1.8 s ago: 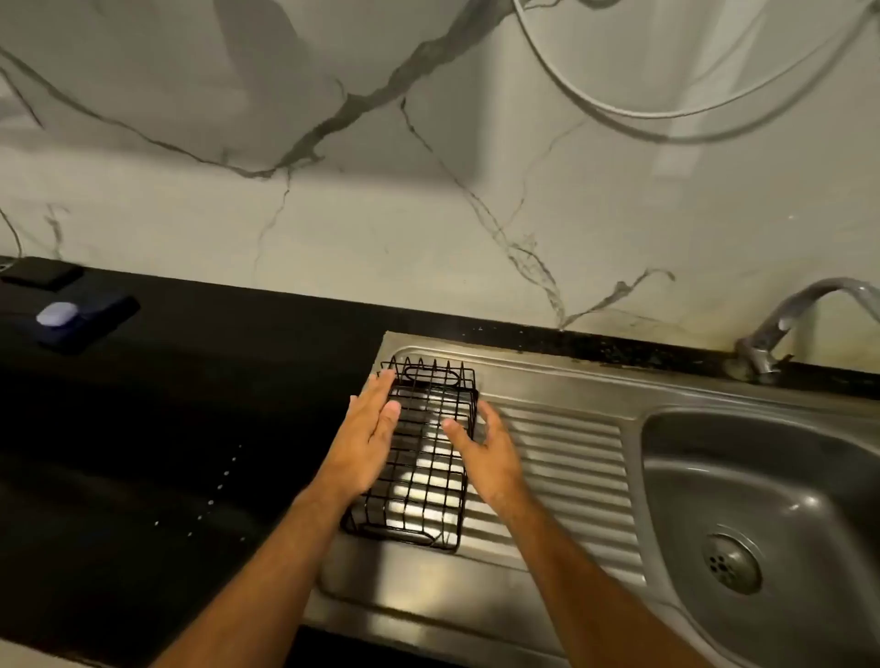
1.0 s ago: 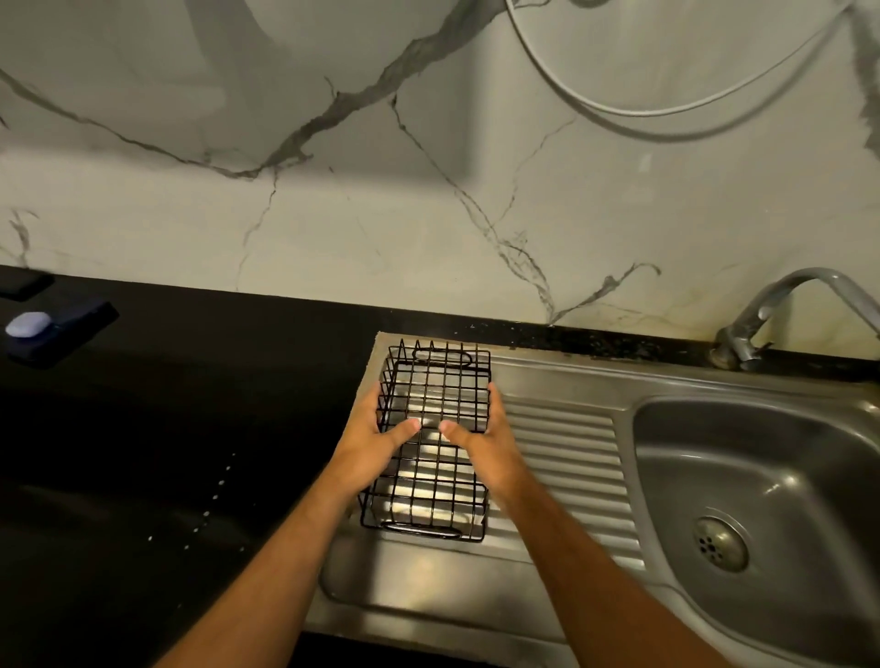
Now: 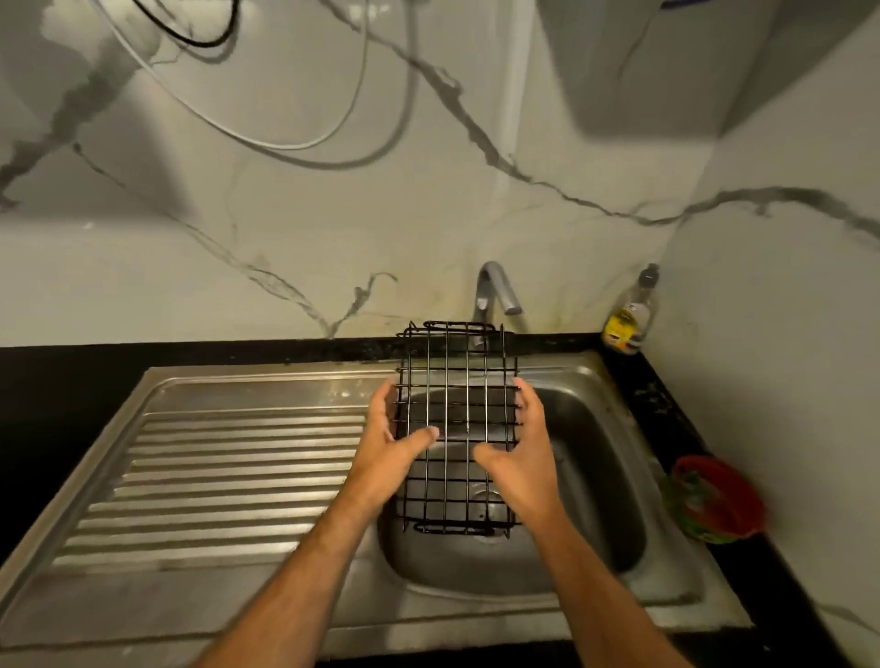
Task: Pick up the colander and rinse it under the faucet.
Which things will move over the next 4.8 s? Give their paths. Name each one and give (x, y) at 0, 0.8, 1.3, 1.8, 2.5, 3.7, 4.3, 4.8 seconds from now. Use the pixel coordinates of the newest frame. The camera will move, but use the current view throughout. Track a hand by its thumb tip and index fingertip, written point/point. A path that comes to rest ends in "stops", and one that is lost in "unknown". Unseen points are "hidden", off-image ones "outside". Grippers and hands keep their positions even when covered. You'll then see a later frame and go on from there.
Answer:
black wire basket colander: (457, 430) (491, 450) (488, 431) (491, 434) (507, 426) (492, 398) (504, 396) (516, 396)
left hand: (442, 429)/(403, 379) (483, 451)/(447, 405) (480, 441)/(441, 393) (484, 447)/(440, 396) (502, 443)/(460, 389) (471, 382)/(466, 383) (504, 354)/(484, 352) (527, 352)/(500, 336)
right hand: (475, 452)/(510, 380) (512, 483)/(542, 418) (530, 344)/(523, 347) (483, 330)/(483, 334) (529, 362)/(534, 369) (492, 361)/(528, 329) (532, 366)/(559, 354) (556, 378)/(558, 371)

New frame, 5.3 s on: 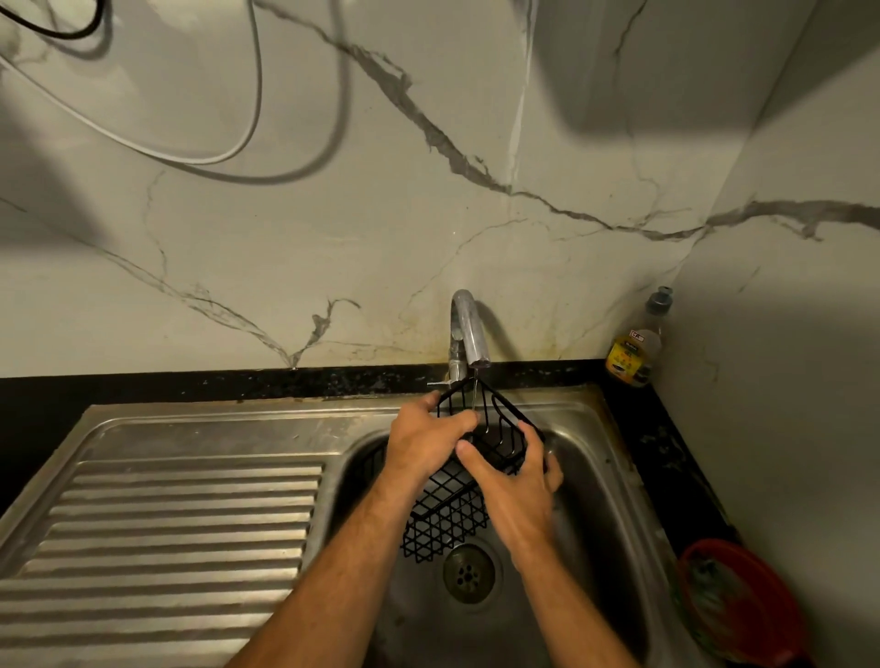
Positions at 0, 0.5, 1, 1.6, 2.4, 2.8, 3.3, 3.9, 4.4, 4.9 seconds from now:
black wire basket colander: (457, 471) (464, 468) (477, 453) (476, 455) (506, 468) (509, 467) (490, 464) (467, 465) (461, 471) (460, 490)
left hand: (477, 414)/(448, 387) (506, 422)/(474, 395) (432, 429)/(386, 395) (444, 435)/(380, 388) (474, 447)/(428, 391) (497, 454)/(449, 389) (510, 444)/(445, 386) (505, 439)/(472, 365) (495, 433)/(460, 400) (451, 418)/(468, 415)
right hand: (456, 448)/(520, 416) (480, 444)/(534, 427) (518, 430)/(558, 425) (543, 448)/(548, 449) (587, 479)/(557, 477) (593, 492)/(547, 483) (530, 432)/(502, 452) (492, 416)/(488, 434) (494, 408)/(504, 428) (462, 421)/(460, 384)

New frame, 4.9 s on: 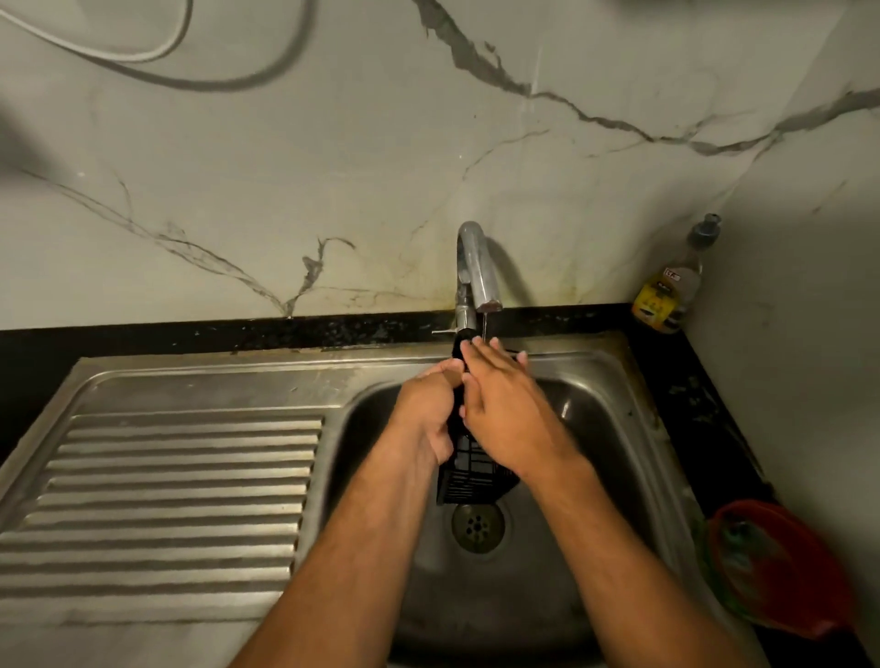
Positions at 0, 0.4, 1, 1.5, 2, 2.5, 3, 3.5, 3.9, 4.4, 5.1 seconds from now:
black wire basket colander: (467, 448) (470, 419) (505, 437) (495, 432) (487, 437) (475, 419) (485, 412) (474, 407) (462, 399) (472, 410) (465, 430)
left hand: (458, 370)/(476, 367) (440, 338)/(455, 339) (456, 346)/(480, 362) (454, 384)/(462, 366) (417, 387)/(424, 368) (383, 425)/(395, 399) (446, 409)/(428, 407) (426, 458)/(411, 430) (409, 477)/(374, 404) (430, 481)/(383, 414) (455, 413)/(432, 390)
right hand: (469, 374)/(467, 332) (477, 400)/(491, 354) (512, 370)/(518, 343) (500, 383)/(509, 347) (492, 452)/(509, 378) (480, 453)/(480, 379) (515, 484)/(495, 432) (511, 453)/(584, 371) (508, 442)/(546, 363) (524, 439)/(537, 347) (529, 432)/(490, 344)

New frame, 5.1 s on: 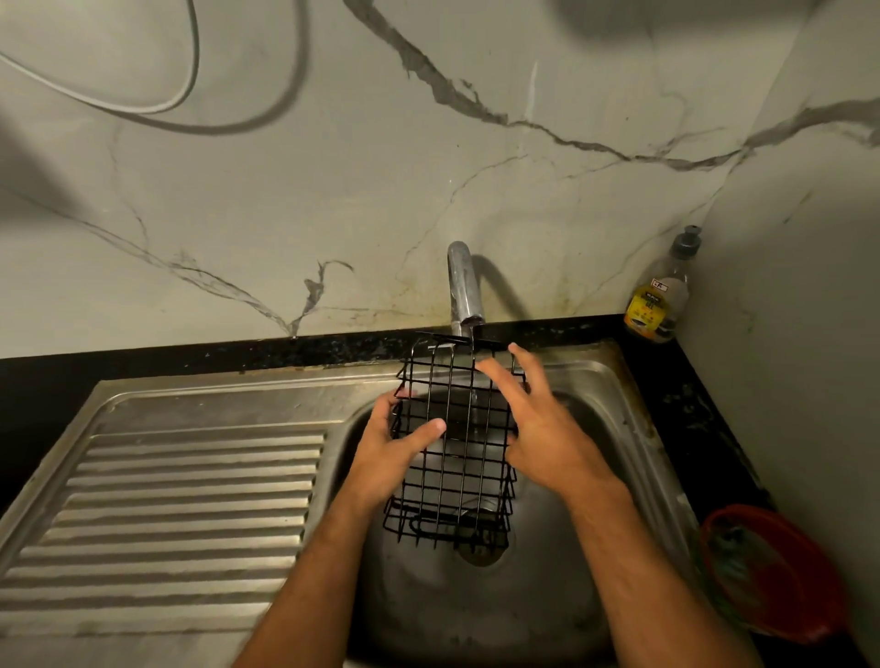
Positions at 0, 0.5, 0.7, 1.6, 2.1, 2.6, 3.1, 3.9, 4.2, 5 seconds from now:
black wire basket colander: (457, 441) (468, 449) (458, 444) (454, 441) (477, 428) (461, 427) (443, 420) (463, 433) (466, 443) (438, 443)
left hand: (447, 425)/(426, 403) (450, 414)/(415, 439) (446, 413)/(410, 432) (443, 437)/(427, 429) (451, 458)/(452, 411) (447, 451)/(438, 419) (428, 421)/(404, 436) (412, 407)/(341, 389) (436, 422)/(392, 400) (377, 414)/(383, 422)
right hand: (520, 442)/(477, 357) (531, 418)/(520, 335) (522, 415)/(527, 344) (462, 428)/(478, 397) (544, 381)/(520, 395) (500, 373)/(524, 355) (472, 417)/(498, 366) (479, 400)/(483, 374) (477, 415)/(465, 384) (507, 392)/(530, 374)

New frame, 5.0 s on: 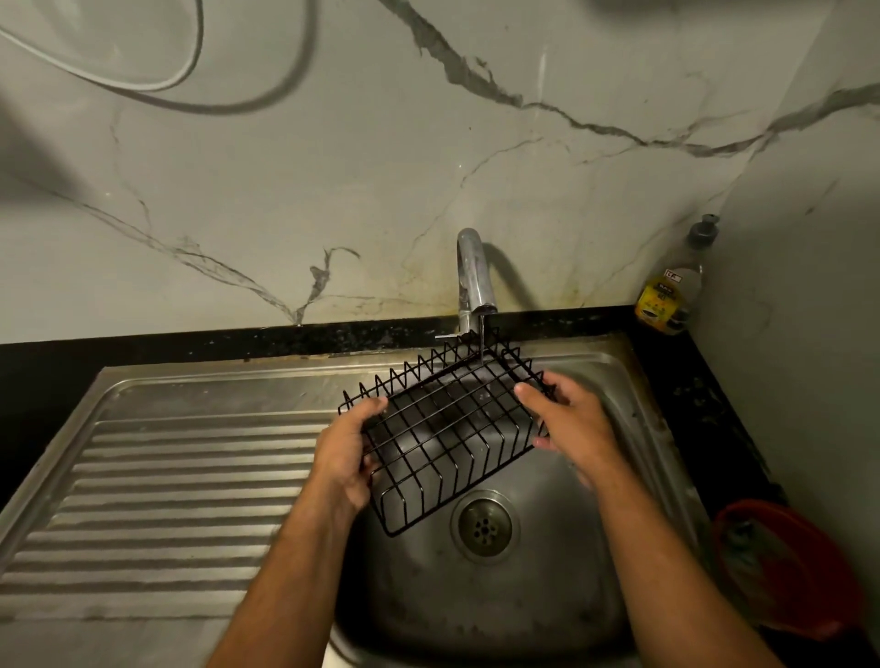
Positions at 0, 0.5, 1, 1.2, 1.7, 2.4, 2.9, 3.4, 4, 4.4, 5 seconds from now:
black wire basket colander: (445, 432) (433, 418) (442, 417) (470, 412) (513, 403) (437, 412) (460, 411) (508, 410) (472, 454) (456, 439) (494, 417)
left hand: (384, 403)/(390, 411) (368, 411)/(386, 431) (353, 385)/(377, 401) (386, 373)/(405, 386) (450, 333)/(452, 345) (351, 373)/(372, 397) (381, 378)/(402, 395) (432, 379)/(444, 391) (398, 508)/(386, 443) (396, 492)/(368, 407) (443, 408)/(412, 391)
right hand: (517, 382)/(540, 364) (488, 339)/(504, 307) (506, 330)/(521, 341) (548, 342)/(558, 364) (605, 374)/(610, 406) (489, 344)/(509, 357) (527, 351)/(538, 356) (578, 375)/(596, 363) (536, 410)/(551, 421) (545, 394)/(539, 413) (586, 374)/(582, 396)

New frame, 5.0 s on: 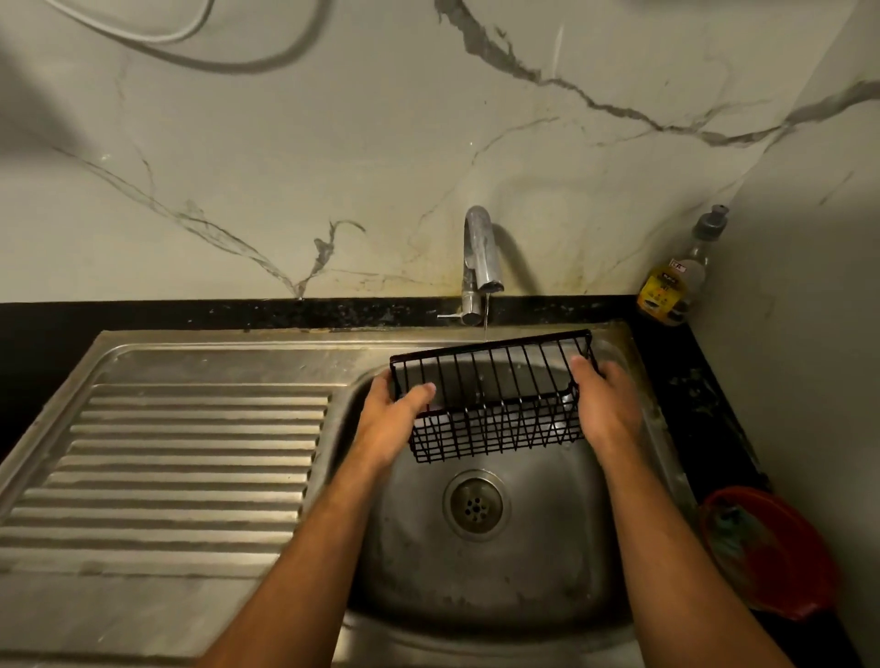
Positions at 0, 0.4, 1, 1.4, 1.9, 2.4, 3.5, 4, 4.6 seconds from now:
black wire basket colander: (492, 397) (518, 395) (483, 401) (449, 409) (482, 416) (457, 403) (458, 437) (437, 454) (429, 467)
left hand: (444, 384)/(412, 367) (500, 353)/(451, 309) (404, 385)/(412, 374) (355, 400)/(384, 416) (363, 402)/(384, 400) (320, 383)/(367, 392) (368, 405)/(370, 393) (372, 437)/(363, 386) (415, 407)/(400, 362)
right hand: (586, 358)/(580, 380) (598, 407)/(587, 410) (554, 356)/(567, 345) (480, 340)/(491, 299) (527, 342)/(534, 348) (523, 398)/(520, 324) (551, 442)/(547, 407) (531, 414)/(524, 397) (490, 314)/(469, 309)

